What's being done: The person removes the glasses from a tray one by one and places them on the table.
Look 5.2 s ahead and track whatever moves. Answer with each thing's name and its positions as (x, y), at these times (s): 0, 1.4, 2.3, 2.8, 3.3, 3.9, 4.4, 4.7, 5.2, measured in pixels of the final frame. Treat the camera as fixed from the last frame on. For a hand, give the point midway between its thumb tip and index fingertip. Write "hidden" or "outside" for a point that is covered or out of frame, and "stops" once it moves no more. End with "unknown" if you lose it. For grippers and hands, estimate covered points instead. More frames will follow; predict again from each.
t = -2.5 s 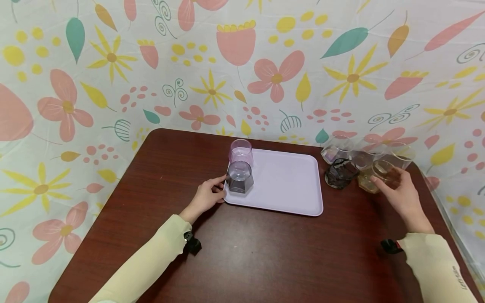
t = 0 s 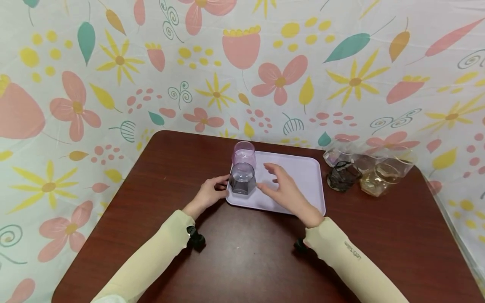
smoky gray hexagonal glass: (242, 179) (255, 184) (295, 193) (331, 200) (377, 203) (427, 197) (425, 189) (415, 186) (409, 184)
right hand: (269, 175) (263, 180) (305, 189) (344, 196) (389, 198) (445, 190) (441, 185) (429, 183) (424, 182)

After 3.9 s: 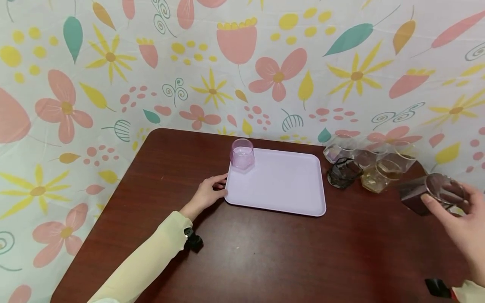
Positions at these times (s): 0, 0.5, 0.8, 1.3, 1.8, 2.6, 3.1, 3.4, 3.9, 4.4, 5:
smoky gray hexagonal glass: (430, 194) (428, 185) (417, 182) stops
right hand: (448, 187) (444, 181) (432, 179) (426, 177) (434, 177) (422, 179) (384, 179) (354, 177) (299, 166) (259, 151) (252, 153)

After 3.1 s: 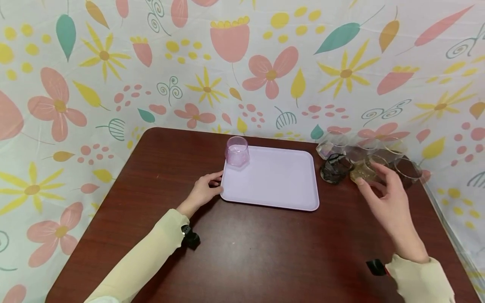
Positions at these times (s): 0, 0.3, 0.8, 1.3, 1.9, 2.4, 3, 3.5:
pink hexagonal glass: (237, 152) (237, 152) (237, 152) (237, 152) (238, 154) (242, 162) (263, 174) (293, 182)
right hand: (373, 172) (346, 171) (293, 161) (253, 148) (247, 150) (250, 157) (274, 171) (306, 181)

